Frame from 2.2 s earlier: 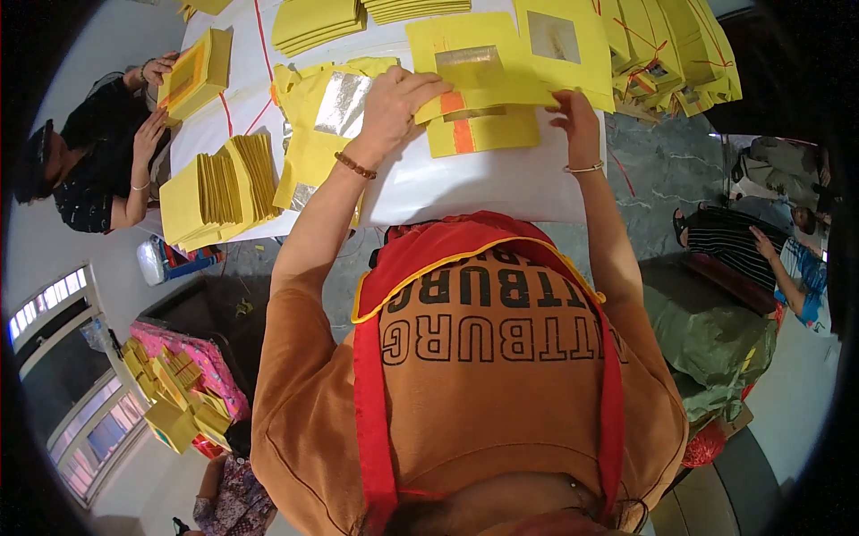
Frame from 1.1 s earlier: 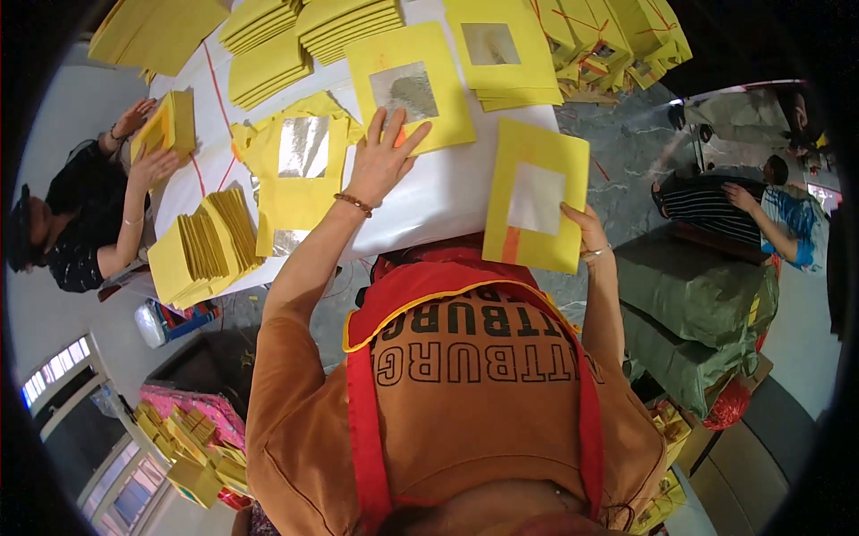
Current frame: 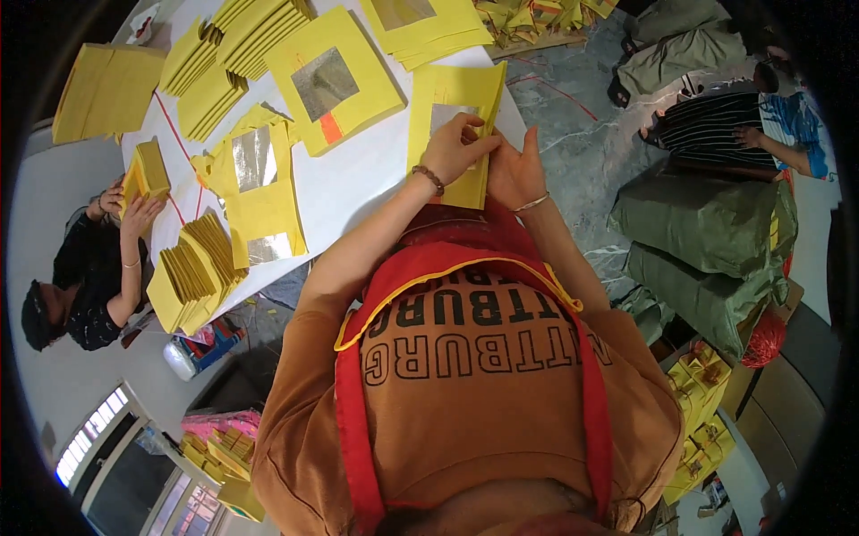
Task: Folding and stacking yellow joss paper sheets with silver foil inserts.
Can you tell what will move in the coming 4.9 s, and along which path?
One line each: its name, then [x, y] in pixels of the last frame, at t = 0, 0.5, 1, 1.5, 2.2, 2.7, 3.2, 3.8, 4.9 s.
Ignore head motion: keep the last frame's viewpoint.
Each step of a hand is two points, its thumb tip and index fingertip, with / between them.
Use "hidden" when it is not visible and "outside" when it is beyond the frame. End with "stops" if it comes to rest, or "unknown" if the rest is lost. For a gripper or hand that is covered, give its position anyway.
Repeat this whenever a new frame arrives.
thin bunch of yellow joss paper with silver foil and orange stripe: [455, 134] [453, 135] [426, 129] [314, 170] [348, 137] [542, 123] [593, 178] [616, 220] [587, 180]
torn yellow joss paper bunch with two foil patches: [262, 196] [262, 196] [262, 196] [262, 196] [262, 196] [273, 194] [217, 197] [460, 155] [452, 147]
left hand: [497, 142]/[476, 127] [480, 138]/[480, 132] [421, 137]/[425, 120] [303, 191]/[304, 161] [422, 181]/[419, 148] [255, 193]/[230, 188] [211, 210]/[212, 198] [427, 135]/[432, 128] [420, 137]/[416, 119]
right hand: [537, 125]/[475, 118] [509, 131]/[484, 122] [491, 140]/[483, 128] [482, 137]/[488, 110] [427, 128]/[418, 114] [594, 148]/[587, 131] [622, 210]/[615, 192] [626, 240]/[618, 217] [614, 202]/[600, 179]

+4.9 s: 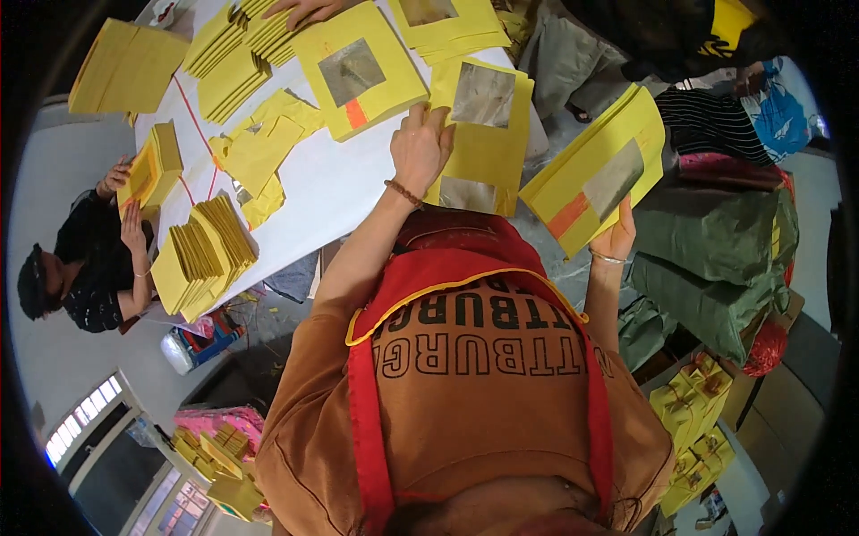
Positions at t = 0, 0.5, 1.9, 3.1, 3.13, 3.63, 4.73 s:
thin bunch of yellow joss paper with silver foil and orange stripe: [604, 174] [371, 172] [308, 201] stops
torn yellow joss paper bunch with two foil patches: [476, 138] [474, 120] [480, 135] [529, 116] [530, 116] [528, 117] [506, 152]
left hand: [445, 127]/[443, 110] [319, 186]/[321, 153] [436, 158]/[432, 129] [486, 99]/[453, 45] [486, 98]/[455, 44] [477, 103]/[480, 73] [445, 125]/[447, 119]
right hand: [628, 198]/[615, 176] [409, 144]/[405, 153] [529, 122]/[542, 115] [586, 113]/[575, 102] [586, 113]/[575, 102] [586, 118]/[575, 106] [567, 159]/[584, 145]

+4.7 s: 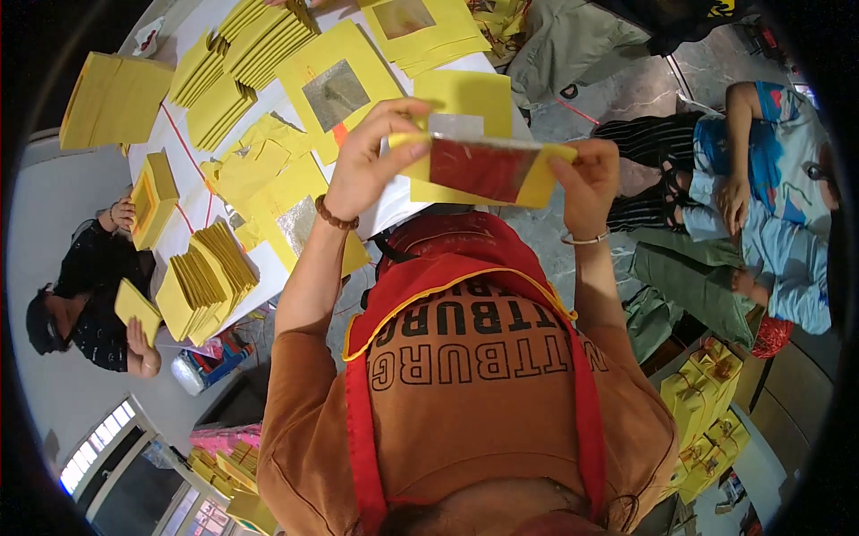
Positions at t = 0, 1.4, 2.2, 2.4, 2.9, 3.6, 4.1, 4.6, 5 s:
torn yellow joss paper bunch with two foil patches: [481, 170] [467, 167] [484, 158] [483, 146] [477, 134] [464, 136] stops
left hand: [423, 143]/[424, 137] [474, 135]/[475, 126] [440, 131]/[436, 138] [436, 119]/[440, 116] [456, 155]/[423, 107] [425, 169]/[421, 143] [424, 165]/[421, 139] [426, 165]/[421, 141] [426, 172]/[424, 152]
right hand: [550, 166]/[566, 150] [489, 133]/[491, 135] [536, 138]/[534, 145] [541, 131]/[537, 138] [511, 89]/[510, 97] [498, 82]/[504, 83] [497, 82]/[502, 82] [454, 127]/[439, 101] [454, 136]/[440, 102]

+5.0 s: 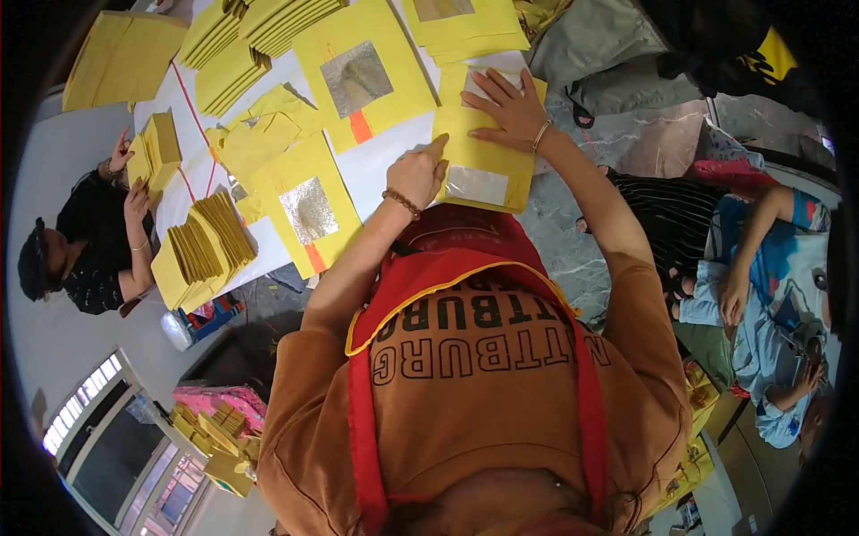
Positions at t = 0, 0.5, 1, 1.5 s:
left hand: [442, 166]/[442, 144] [500, 172]/[490, 117] [507, 171]/[492, 119] [481, 174]/[480, 141]
right hand: [476, 132]/[467, 95] [487, 122]/[470, 93] [473, 101]/[461, 76] [500, 129]/[494, 97]

